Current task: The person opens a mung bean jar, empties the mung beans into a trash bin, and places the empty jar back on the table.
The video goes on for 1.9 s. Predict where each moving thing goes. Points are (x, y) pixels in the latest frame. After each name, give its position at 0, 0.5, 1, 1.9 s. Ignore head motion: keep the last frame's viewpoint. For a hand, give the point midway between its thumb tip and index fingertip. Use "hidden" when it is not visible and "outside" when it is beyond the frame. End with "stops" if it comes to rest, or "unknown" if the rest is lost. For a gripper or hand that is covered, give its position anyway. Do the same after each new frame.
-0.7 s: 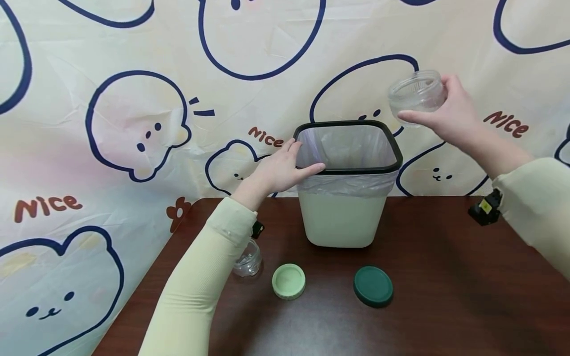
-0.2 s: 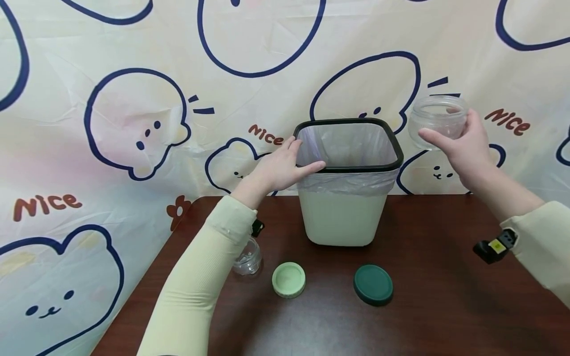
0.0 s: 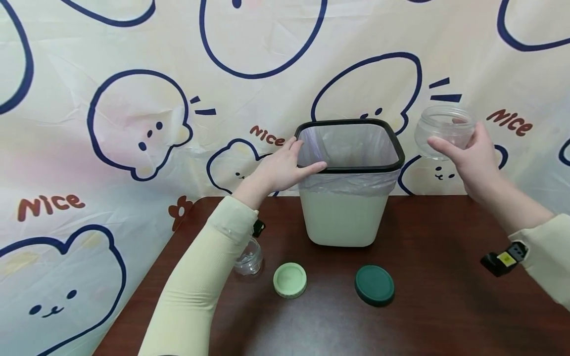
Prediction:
wide clear plastic jar: (444, 132) (446, 170) (436, 208) (427, 237)
right hand: (437, 124) (439, 164) (431, 203) (419, 237)

